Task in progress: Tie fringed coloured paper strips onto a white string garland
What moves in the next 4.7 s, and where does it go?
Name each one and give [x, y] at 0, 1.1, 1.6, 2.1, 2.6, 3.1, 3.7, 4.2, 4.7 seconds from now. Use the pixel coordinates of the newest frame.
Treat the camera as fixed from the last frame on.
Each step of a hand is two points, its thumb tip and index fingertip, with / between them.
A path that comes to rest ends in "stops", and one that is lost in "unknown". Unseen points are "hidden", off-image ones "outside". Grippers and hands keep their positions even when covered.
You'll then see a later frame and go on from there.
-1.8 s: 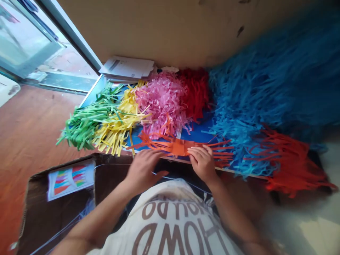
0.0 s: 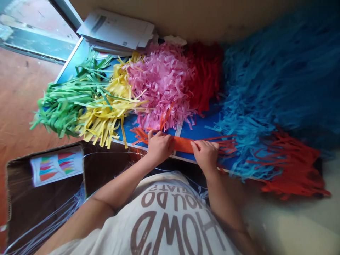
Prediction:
orange fringed paper strip: [182, 145] [190, 146] [188, 142] [186, 146] stops
left hand: [173, 140]/[173, 142] [176, 145]/[180, 147] [179, 148]/[180, 146] [176, 146]/[179, 147] [176, 143]/[174, 145] [174, 143]/[171, 144] [178, 146]/[179, 147] [178, 145]/[177, 147] [175, 144]/[172, 145]
right hand: [192, 142]/[194, 146] [204, 142]/[208, 141] [195, 147]/[193, 148] [196, 148]/[194, 149] [196, 146]/[199, 150] [195, 144]/[201, 149] [192, 150]/[192, 151] [193, 147]/[192, 150] [198, 145]/[200, 148]

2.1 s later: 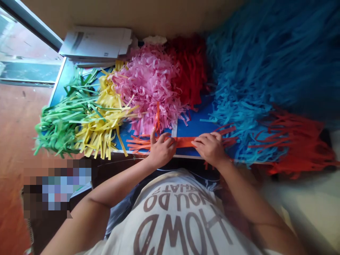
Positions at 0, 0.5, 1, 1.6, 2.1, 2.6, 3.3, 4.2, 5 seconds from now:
left hand: [174, 145]/[177, 145] [173, 142]/[172, 144] [173, 142]/[169, 143] [177, 145]/[177, 145] [175, 144]/[175, 145] [173, 143]/[171, 144] [179, 146]/[180, 145] [171, 145]/[175, 146] [172, 144]/[169, 145]
right hand: [195, 143]/[193, 144] [194, 141]/[199, 144] [193, 139]/[200, 143] [191, 146]/[191, 147] [191, 143]/[192, 146] [196, 140]/[199, 143] [188, 142]/[189, 144] [195, 142]/[195, 144] [199, 143]/[200, 145]

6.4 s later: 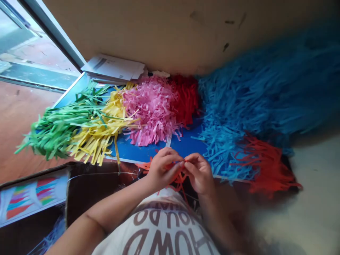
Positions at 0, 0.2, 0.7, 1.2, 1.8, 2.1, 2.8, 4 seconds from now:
orange fringed paper strip: [178, 175] [174, 174] [168, 172] [164, 175] [160, 182] [160, 181] [165, 172] [172, 183]
left hand: [183, 161]/[185, 162] [186, 162]/[189, 160] [179, 152]/[175, 157] [180, 157]/[176, 160] [181, 159]/[175, 162] [180, 159]/[175, 163] [183, 155]/[181, 157] [190, 176]/[187, 171]
right hand: [185, 164]/[186, 161] [187, 160]/[188, 159] [205, 114]/[202, 113] [203, 119]/[201, 118] [203, 121]/[199, 119] [199, 120]/[197, 120] [187, 157]/[184, 156] [186, 171]/[187, 171]

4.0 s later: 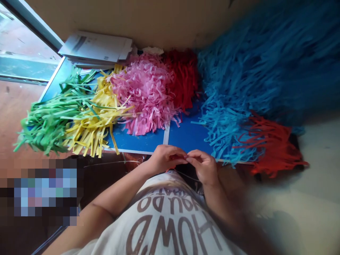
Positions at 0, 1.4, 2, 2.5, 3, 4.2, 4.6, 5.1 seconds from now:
orange fringed paper strip: [171, 170] [180, 177] [176, 182] [170, 181] [172, 173] [161, 160] [173, 163] [171, 165]
white garland string: [186, 176] [203, 183] [215, 172] [222, 175] [185, 156] [206, 180] [221, 147] [190, 179]
left hand: [189, 163]/[187, 158] [204, 170]/[202, 172] [198, 178]/[194, 180] [188, 176]/[184, 179] [182, 154]/[180, 153] [193, 178]/[196, 176] [184, 164]/[187, 165] [196, 164]/[199, 165]
right hand: [185, 157]/[186, 158] [227, 179]/[220, 179] [262, 160]/[257, 162] [291, 153]/[278, 154] [187, 163]/[181, 165] [241, 124]/[235, 125] [229, 106]/[226, 103] [240, 137]/[244, 131]

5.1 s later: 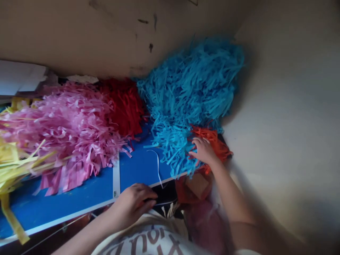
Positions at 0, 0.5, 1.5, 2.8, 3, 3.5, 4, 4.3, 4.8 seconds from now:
blue fringed paper strip: hidden [197, 147] [211, 128] [122, 171] [139, 175] [127, 179] [139, 174] [136, 175] [135, 175]
left hand: [155, 200]/[159, 199] [193, 154]/[193, 152] [204, 108]/[208, 107] [103, 204]/[107, 199] [126, 193]/[131, 188] [89, 199]/[99, 178] [130, 191]/[137, 180] [127, 185]/[132, 182] [126, 175]/[124, 178]
right hand: [190, 150]/[191, 144] [202, 138]/[200, 137] [185, 147]/[191, 141] [133, 180]/[133, 165] [173, 174]/[175, 165] [145, 179]/[137, 179] [158, 180]/[154, 167] [145, 178]/[140, 179] [142, 171]/[147, 173]

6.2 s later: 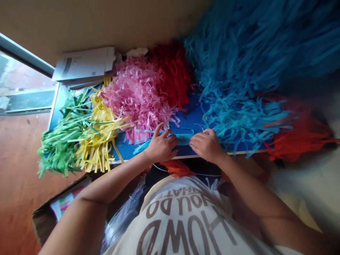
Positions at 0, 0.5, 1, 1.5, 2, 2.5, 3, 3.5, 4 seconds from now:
blue fringed paper strip: [183, 140] [182, 138] [180, 139] [180, 138] [182, 137] [181, 136] [181, 136] [183, 132] [181, 135]
left hand: [178, 148]/[178, 143] [173, 142]/[173, 142] [173, 137]/[169, 140] [173, 141]/[177, 141] [172, 140]/[174, 141] [171, 136]/[170, 137] [172, 136]/[170, 136] [180, 139]/[179, 138] [176, 135]/[176, 137]
right hand: [191, 143]/[191, 145] [192, 139]/[191, 141] [189, 136]/[194, 139] [187, 139]/[187, 140] [190, 136]/[191, 138] [191, 135]/[194, 136] [192, 134]/[194, 134] [188, 132]/[189, 135] [188, 134]/[189, 134]

